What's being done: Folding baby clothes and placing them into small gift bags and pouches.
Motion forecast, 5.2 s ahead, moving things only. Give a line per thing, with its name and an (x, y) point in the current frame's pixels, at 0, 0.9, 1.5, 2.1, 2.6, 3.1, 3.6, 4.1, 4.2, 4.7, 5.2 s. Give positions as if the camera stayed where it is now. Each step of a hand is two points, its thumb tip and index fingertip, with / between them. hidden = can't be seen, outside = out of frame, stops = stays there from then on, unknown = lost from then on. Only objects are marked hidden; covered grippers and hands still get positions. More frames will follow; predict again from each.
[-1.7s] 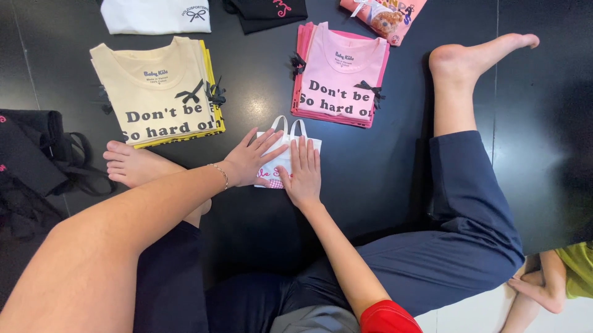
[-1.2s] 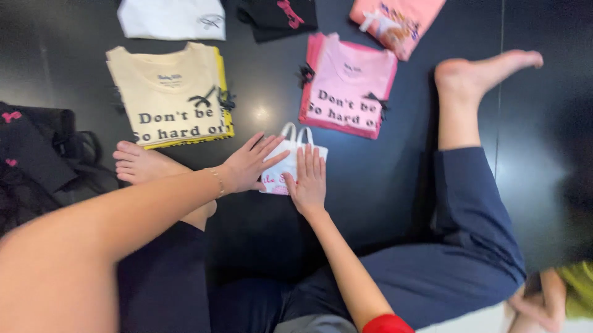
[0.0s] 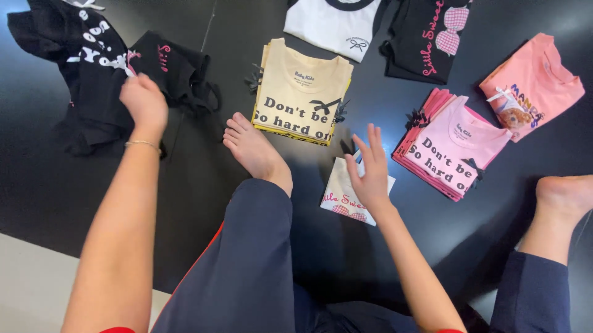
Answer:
white camisole with pink lettering: (356, 192) (417, 231) (474, 260) stops
black camisole with pink bow print: (167, 72) (457, 135) (426, 229) (388, 272) (377, 232) (374, 225) (377, 236) (362, 226) (362, 227) (376, 233) (376, 223)
left hand: (146, 73)/(149, 85) (385, 79)/(406, 73) (429, 206)/(474, 159) (322, 197)/(325, 195) (334, 180)/(337, 167) (341, 170)/(342, 166) (322, 226)/(326, 212) (282, 241)/(304, 271) (285, 244)/(301, 270) (308, 241)/(312, 245) (315, 229)/(305, 216)
right hand: (347, 156)/(354, 136) (402, 234)/(424, 217) (421, 248)/(433, 224) (464, 267)/(455, 274) (429, 221)/(414, 234) (429, 209)/(423, 214) (416, 243)/(415, 255) (384, 283)/(393, 285) (389, 288)/(394, 289) (404, 293)/(396, 269) (403, 253)/(405, 255)

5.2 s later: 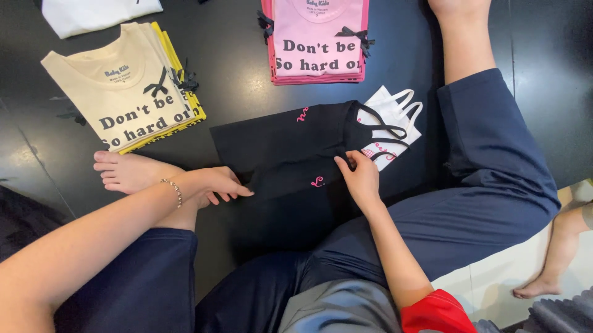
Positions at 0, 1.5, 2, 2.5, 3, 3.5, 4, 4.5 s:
black camisole with pink bow print: (292, 151) (288, 152) (283, 145) (283, 143) (290, 143) (289, 142) (287, 142) (301, 142)
left hand: (246, 195)/(238, 186) (229, 133)/(222, 143) (209, 120)/(212, 115) (226, 129)/(201, 103) (241, 145)/(217, 139) (238, 147)/(223, 142) (260, 163)/(252, 129) (323, 177)/(327, 133)
right hand: (337, 159)/(343, 159) (332, 120)/(340, 140) (339, 104)/(341, 115) (335, 112)/(346, 108) (269, 149)/(278, 122) (263, 159)/(271, 124) (279, 151)/(266, 131) (338, 142)/(323, 138)

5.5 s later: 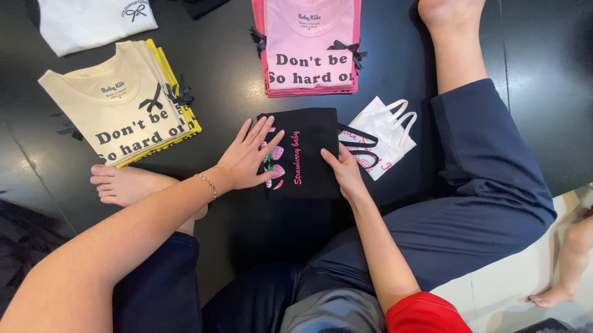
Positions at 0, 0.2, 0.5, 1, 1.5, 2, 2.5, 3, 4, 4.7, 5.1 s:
black camisole with pink bow print: (298, 154) (297, 154) (295, 154) (296, 154) (290, 152) (249, 163) (280, 150) (280, 146) (337, 137) (289, 180) (289, 180)
black camisole with pink bow print: (204, 6) (204, 6) (204, 6) (204, 6) (204, 6) (204, 6) (204, 6) (204, 6) outside (244, 140) (174, 182)
left hand: (276, 174)/(284, 131) (271, 175)/(278, 131) (264, 175)/(272, 134) (263, 132)/(279, 117) (252, 138)/(253, 131) (213, 134)/(223, 121) (179, 107)/(189, 83) (185, 99)/(185, 72) (190, 0)/outside (240, 158)/(242, 104) (204, 196)/(210, 169)
right hand: (323, 152)/(323, 140) (319, 153)/(319, 143) (318, 150)/(319, 142) (253, 197)/(280, 166) (246, 188)/(274, 159) (246, 183)/(241, 160) (318, 173)/(309, 162) (268, 171)/(273, 142) (299, 163)/(312, 127) (239, 165)/(268, 123) (257, 187)/(234, 173)

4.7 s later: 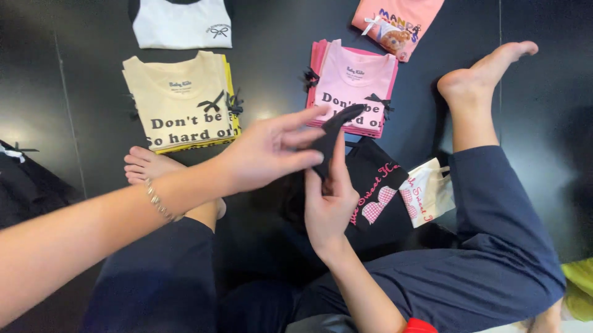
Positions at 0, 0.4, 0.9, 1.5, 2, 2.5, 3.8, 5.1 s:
black camisole with pink bow print: (332, 139) (258, 165) (317, 207) (278, 194) (275, 190) (272, 190) (274, 192) (268, 176)
left hand: (317, 155)/(329, 110) (275, 184)/(295, 158) (214, 192)/(239, 182) (215, 158)/(222, 143) (218, 220)/(254, 213) (189, 203)/(184, 203) (233, 276)/(241, 243) (230, 180)/(213, 177)
right hand: (303, 164)/(340, 132) (316, 187)/(296, 170) (425, 209)/(418, 199) (356, 137)/(348, 136) (292, 267)/(292, 252) (300, 261)/(302, 251) (305, 259)/(308, 257) (317, 188)/(326, 181)

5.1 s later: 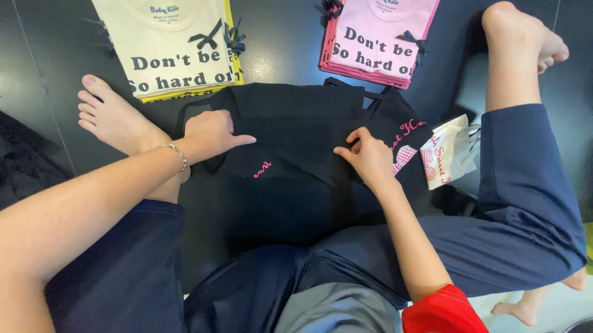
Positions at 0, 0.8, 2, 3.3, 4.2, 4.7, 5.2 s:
black camisole with pink bow print: (292, 134) (291, 136) (290, 135) (289, 140) (315, 148) (296, 139) (293, 142)
left hand: (246, 137)/(227, 133) (246, 174)/(230, 171) (246, 102)/(234, 116) (259, 148)/(257, 133) (265, 164)/(288, 119) (254, 164)/(268, 107) (265, 146)/(270, 96)
right hand: (341, 151)/(351, 144) (337, 183)/(347, 189) (356, 128)/(350, 133) (345, 137)/(362, 140) (379, 148)/(390, 135) (254, 156)/(276, 123) (263, 187)/(267, 156)

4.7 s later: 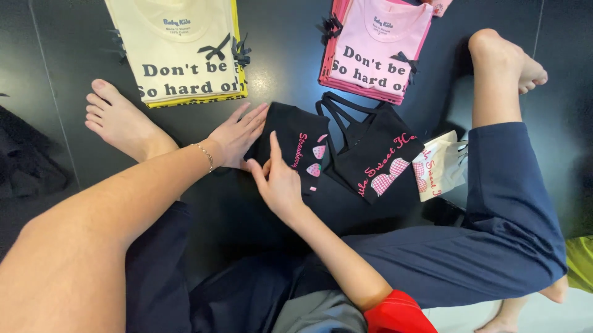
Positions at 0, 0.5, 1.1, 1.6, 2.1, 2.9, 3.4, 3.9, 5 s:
black camisole with pink bow print: (293, 148) (290, 152) (285, 153) (287, 156) (282, 156) (289, 164) (320, 134) (272, 168) (344, 184)
left hand: (252, 172)/(267, 117) (264, 155)/(269, 107) (266, 114)/(265, 108) (319, 128)/(309, 116) (317, 123)/(315, 128) (306, 141)/(307, 132) (271, 128)/(272, 118) (208, 224)/(202, 202) (308, 189)/(305, 177)
right hand: (253, 164)/(275, 133) (260, 195)/(265, 164) (264, 197)/(260, 173) (303, 187)/(320, 177) (298, 190)/(307, 191) (306, 196)/(313, 191) (356, 159)/(359, 145) (327, 192)/(311, 182) (375, 167)/(383, 153)

